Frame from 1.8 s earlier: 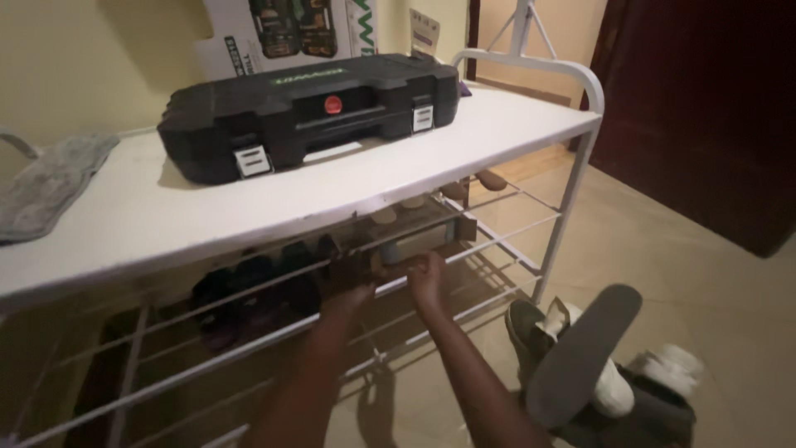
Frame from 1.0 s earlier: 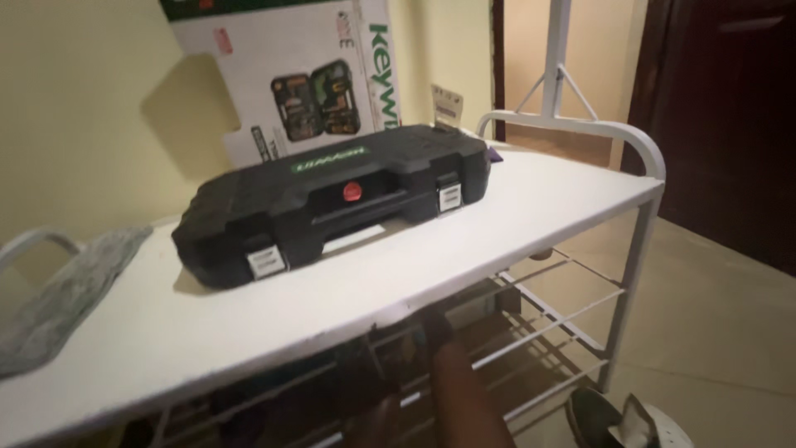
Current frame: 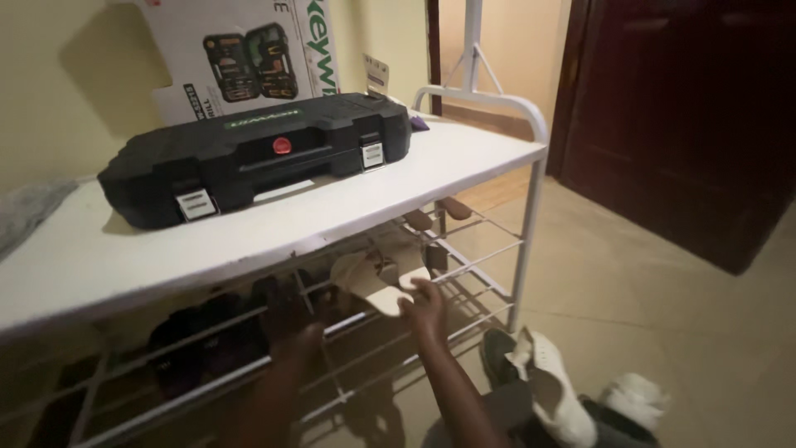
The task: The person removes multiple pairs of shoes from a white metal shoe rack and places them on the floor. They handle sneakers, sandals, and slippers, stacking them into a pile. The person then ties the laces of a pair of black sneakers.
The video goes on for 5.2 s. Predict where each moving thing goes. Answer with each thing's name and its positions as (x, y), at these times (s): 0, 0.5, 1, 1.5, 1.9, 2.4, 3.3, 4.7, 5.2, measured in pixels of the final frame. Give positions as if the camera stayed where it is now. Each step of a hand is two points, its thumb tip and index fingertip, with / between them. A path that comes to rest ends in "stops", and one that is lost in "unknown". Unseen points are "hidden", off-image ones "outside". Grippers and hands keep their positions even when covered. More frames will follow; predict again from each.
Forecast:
pair of white sandals: (383, 274) (430, 311) (553, 381) (596, 422) stops
pair of brown sandals: (438, 213) (438, 213) (438, 213) (438, 213) (438, 213) (438, 213) (438, 213) (438, 213) (464, 208)
left hand: (325, 298)/(288, 277) (413, 326)/(383, 309) (535, 383)/(540, 374) (572, 414)/(553, 417) (454, 323)/(452, 319) (419, 360)/(404, 293) (416, 360)/(402, 299) (414, 280)/(398, 260) (415, 279)/(408, 264)
right hand: (402, 299)/(414, 280) (461, 362)/(474, 340) outside/(603, 441) outside outside/(493, 426) (470, 393)/(462, 381) (419, 295)/(415, 290) (419, 230)/(441, 217) (438, 221)/(445, 218)

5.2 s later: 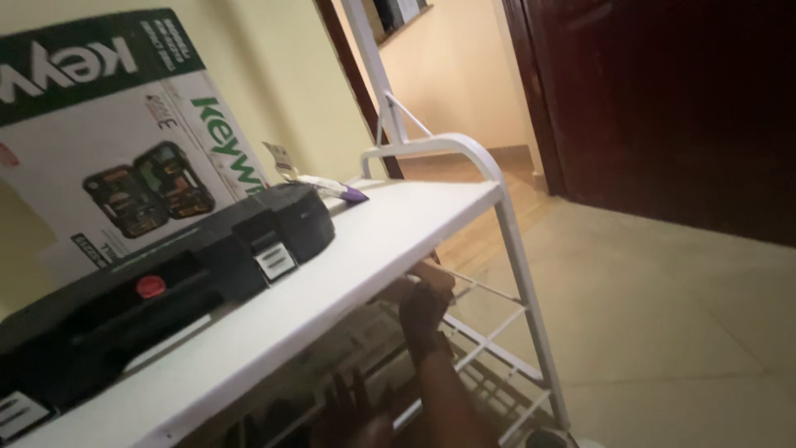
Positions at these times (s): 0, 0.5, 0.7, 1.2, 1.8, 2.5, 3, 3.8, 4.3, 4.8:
pair of brown sandals: (420, 276) (426, 273) (421, 275) (415, 285) (445, 341) (492, 388) outside outside stops
left hand: (393, 384)/(373, 371) (397, 383)/(391, 375) (394, 383)/(383, 371) (393, 389)/(356, 372) (391, 383)/(358, 360) outside/(406, 435) outside outside outside outside
right hand: (408, 291)/(416, 284) (415, 276)/(421, 266) (417, 266)/(424, 269) (421, 290)/(422, 286) (482, 391)/(498, 372) outside outside outside outside outside

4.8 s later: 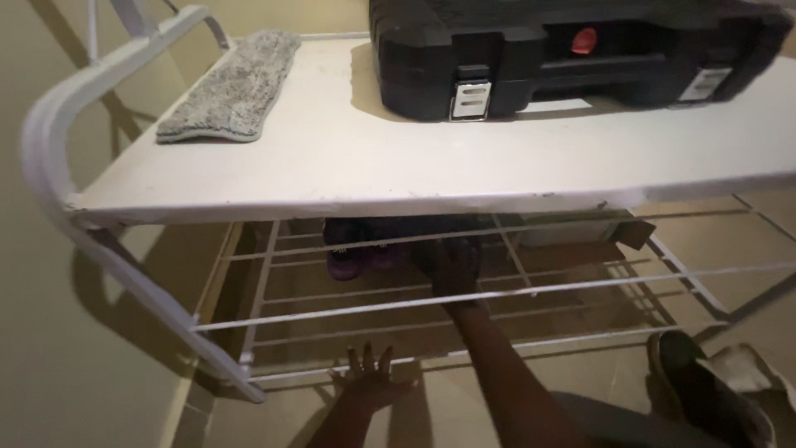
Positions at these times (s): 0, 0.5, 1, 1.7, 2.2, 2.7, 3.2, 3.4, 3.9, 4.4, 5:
pair of black dress shoes: (445, 246) (444, 249) (456, 242) (455, 253) (450, 273) (554, 376) outside outside outside stops
left hand: (415, 384)/(387, 346) (421, 386)/(387, 344) (421, 388)/(390, 339) (420, 386)/(388, 343) (420, 373)/(390, 336) (520, 375)/(493, 364) outside outside (498, 379)/(497, 363) (316, 279)/(312, 260) (305, 276)/(288, 245)
right hand: (436, 269)/(440, 241) (428, 255)/(440, 228) (435, 263)/(452, 238) (448, 258)/(471, 237) (448, 327)/(467, 301) outside outside outside outside (369, 337)/(361, 295) (342, 252)/(343, 232)

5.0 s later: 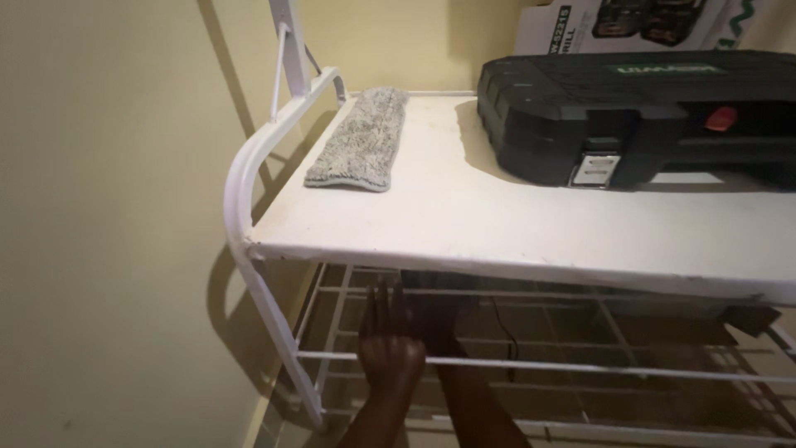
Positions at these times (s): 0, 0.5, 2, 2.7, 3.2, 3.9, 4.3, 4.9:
black and purple sneaker: (420, 299) (420, 299) (424, 301) (424, 300) (443, 348) outside outside outside
black and purple sneaker: (458, 299) (458, 299) (463, 308) (466, 307) (497, 348) outside outside outside
left hand: (404, 316)/(393, 283) (410, 316)/(400, 290) (433, 319)/(420, 295) (426, 316)/(409, 295) (445, 330)/(421, 300) outside outside outside
right hand: (427, 295)/(430, 275) (435, 292)/(438, 274) (426, 305)/(430, 292) (433, 305)/(438, 295) (471, 386)/(475, 375) outside outside outside

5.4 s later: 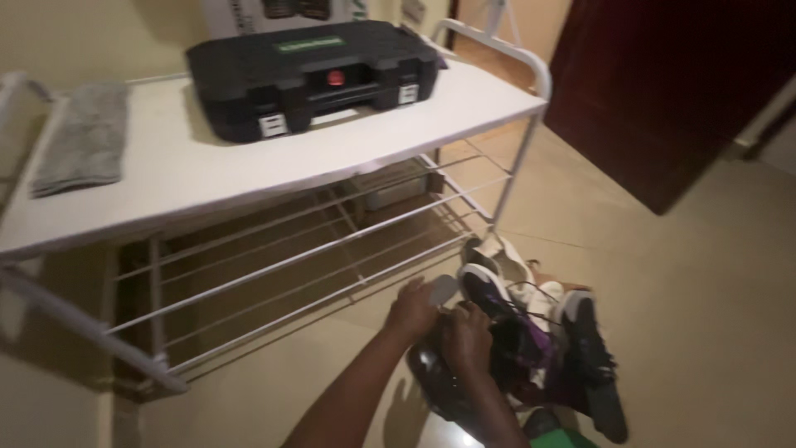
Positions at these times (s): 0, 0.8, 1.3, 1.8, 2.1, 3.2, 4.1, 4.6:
left hand: (437, 306)/(432, 286) (262, 269)/(247, 254) (286, 263)/(268, 256) (289, 260)/(275, 265) (290, 261)/(278, 272) (295, 257)/(280, 265) (301, 275)/(276, 251) (333, 308)/(314, 276)
right hand: (446, 326)/(448, 312) (332, 265)/(329, 240) (330, 236)/(328, 210) (337, 225)/(350, 208) (338, 225)/(349, 209) (335, 230)/(353, 214) (350, 253)/(354, 218) (382, 277)/(375, 246)

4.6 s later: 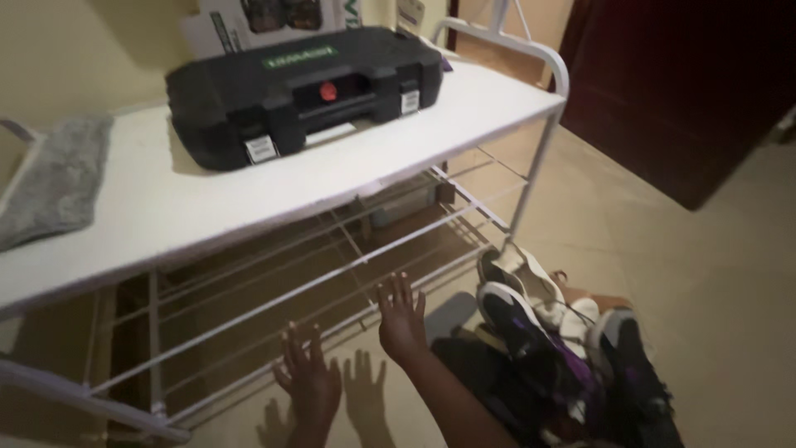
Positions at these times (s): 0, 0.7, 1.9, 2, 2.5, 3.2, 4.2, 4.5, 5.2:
black and purple sneaker: (532, 342) (532, 342) (532, 342) (532, 342) (520, 336) (479, 385) (463, 410) (462, 404) (367, 390)
black and purple sneaker: (631, 376) (631, 376) (631, 376) (631, 376) (631, 376) (631, 376) (607, 363) (611, 372) (430, 377)
left hand: (337, 362)/(314, 326) (350, 385)/(334, 363) outside outside outside outside/(483, 440) outside outside outside/(391, 444)
right hand: (393, 322)/(383, 286) (429, 372)/(435, 344) outside outside (549, 416)/(539, 384) outside/(516, 443) (587, 441)/(611, 419) (616, 436)/(623, 429) outside

